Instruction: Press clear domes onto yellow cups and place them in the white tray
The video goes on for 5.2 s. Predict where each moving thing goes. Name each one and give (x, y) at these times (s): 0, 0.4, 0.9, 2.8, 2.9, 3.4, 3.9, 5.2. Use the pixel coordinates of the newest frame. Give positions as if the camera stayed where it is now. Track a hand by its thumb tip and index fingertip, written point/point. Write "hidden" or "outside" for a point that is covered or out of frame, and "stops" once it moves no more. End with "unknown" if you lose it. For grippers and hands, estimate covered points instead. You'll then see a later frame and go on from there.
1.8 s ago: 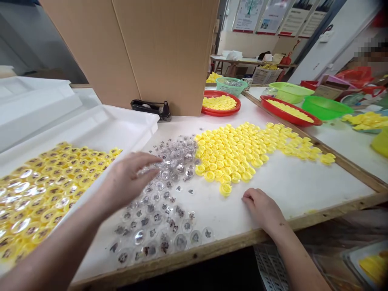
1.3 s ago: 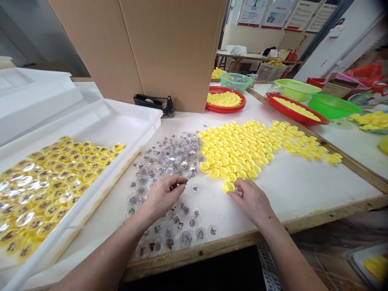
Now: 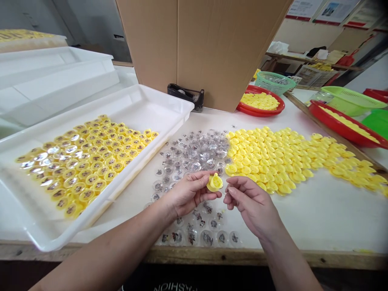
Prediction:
yellow plastic cup: (215, 183) (217, 187) (221, 190) hidden hidden hidden hidden hidden
yellow plastic cup: hidden hidden hidden hidden (259, 187) (259, 187) (261, 188) (228, 190)
left hand: (210, 178)/(217, 173) (219, 185)/(220, 178) (225, 192)/(223, 183) (143, 127)/(142, 125) (143, 128)/(143, 128) (162, 119)/(163, 114) (216, 188)/(220, 184) (230, 184)/(231, 184)
right hand: (231, 189)/(229, 183) (224, 190)/(222, 183) (227, 198)/(226, 186) (237, 215)/(234, 219) (235, 215)/(233, 219) (229, 209)/(226, 214) (269, 191)/(264, 185) (254, 192)/(253, 193)

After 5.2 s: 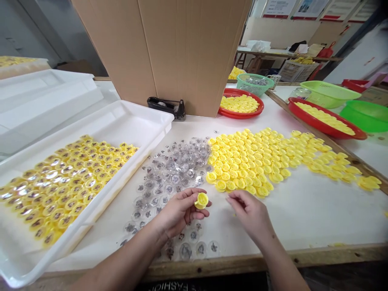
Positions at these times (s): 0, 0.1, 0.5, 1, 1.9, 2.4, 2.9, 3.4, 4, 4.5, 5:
yellow plastic cup: (202, 200) (198, 197) (196, 195) (196, 197) (197, 197) (196, 197) (194, 194) (189, 187) (201, 202) (200, 207) (202, 213)
clear printed dome: hidden hidden hidden hidden hidden hidden hidden (198, 224) (204, 204) (203, 208) (204, 212)
left hand: (202, 195)/(205, 194) (197, 191)/(201, 189) (193, 189)/(197, 187) (195, 192)/(199, 189) (194, 192)/(199, 189) (195, 192)/(198, 189) (192, 189)/(195, 185) (186, 184)/(190, 181) (200, 198)/(204, 193) (200, 198)/(208, 200) (201, 203)/(212, 205)
right hand: (228, 199)/(228, 200) (232, 195)/(233, 198) (230, 197)/(231, 203) (241, 208)/(238, 211) (243, 204)/(240, 206) (232, 222)/(230, 230) (242, 202)/(238, 201) (201, 229)/(194, 224) (206, 208)/(205, 201) (209, 210)/(199, 202) (208, 216)/(200, 206)

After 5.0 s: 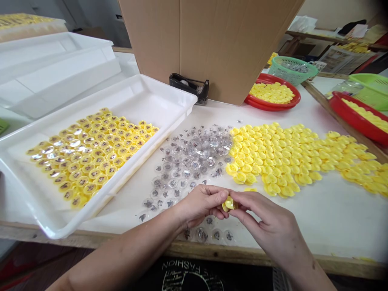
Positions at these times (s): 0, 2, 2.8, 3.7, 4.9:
yellow plastic cup: (251, 191) (251, 191) (214, 192) (209, 182) (218, 189)
left hand: (231, 194)/(238, 197) (138, 120)/(137, 118) (220, 182)/(224, 183) (209, 176)/(211, 174) (217, 193)/(219, 181)
right hand: (235, 208)/(229, 197) (269, 205)/(270, 196) (226, 200)/(224, 194) (224, 192)/(220, 184) (220, 197)/(220, 187)

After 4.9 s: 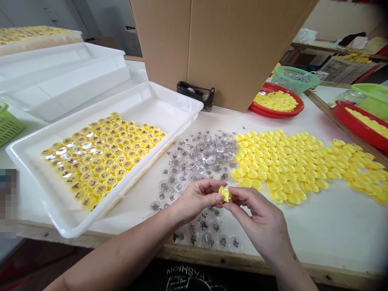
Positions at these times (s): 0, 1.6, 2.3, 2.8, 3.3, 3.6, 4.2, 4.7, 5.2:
yellow plastic cup: (246, 183) (246, 183) (246, 183) (246, 183) (242, 191) (219, 183) (212, 175) (216, 180) (222, 192)
clear printed dome: hidden hidden hidden hidden hidden hidden hidden (238, 193) (230, 189)
left hand: (226, 198)/(227, 186) (224, 204)/(226, 197) (144, 113)/(140, 115) (145, 102)/(143, 104) (220, 180)/(223, 177) (217, 172)/(225, 174) (208, 168)/(216, 169) (213, 173)/(220, 173) (223, 182)/(228, 185)

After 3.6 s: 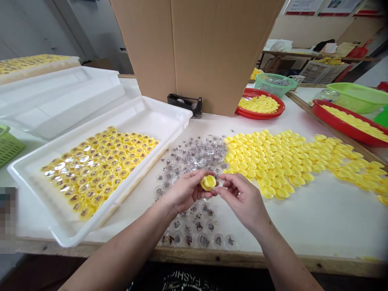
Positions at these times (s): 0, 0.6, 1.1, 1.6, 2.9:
yellow plastic cup: (209, 183) (202, 176) (206, 181) (212, 190) (218, 197)
clear printed dome: hidden hidden (227, 191) (218, 187) (222, 197)
left hand: (205, 172)/(213, 174) (198, 170)/(206, 170) (203, 174)/(209, 173) (210, 180)/(216, 184) (219, 194)/(221, 189)
right hand: (218, 187)/(217, 181) (222, 193)/(218, 189) (226, 192)/(224, 184) (220, 192)/(218, 185) (226, 201)/(220, 191)

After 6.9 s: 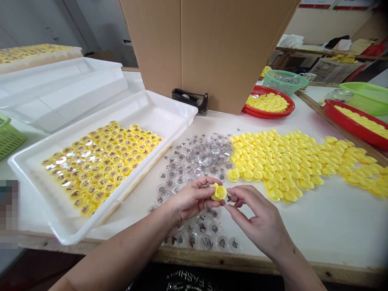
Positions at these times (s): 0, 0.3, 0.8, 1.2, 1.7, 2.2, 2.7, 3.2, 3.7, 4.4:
yellow plastic cup: (219, 192) (220, 196) (220, 194) (221, 194) (222, 198) (222, 196) (223, 195) (125, 113) hidden hidden
clear printed dome: (229, 198) (225, 196) (225, 196) (228, 197) (226, 199) (224, 196) (224, 193) (125, 112) hidden hidden
yellow plastic cup: (233, 175) (233, 175) (233, 175) (233, 175) (233, 175) (233, 175) (233, 175) (233, 175) (233, 175) (233, 188)
left hand: (217, 189)/(220, 183) (221, 193)/(221, 187) (224, 197)/(225, 188) (225, 198)/(226, 188) (226, 202)/(228, 192) (230, 201)/(228, 195) (224, 202)/(226, 196) (130, 112)/(127, 111) (130, 120)/(128, 119) (209, 177)/(212, 175)

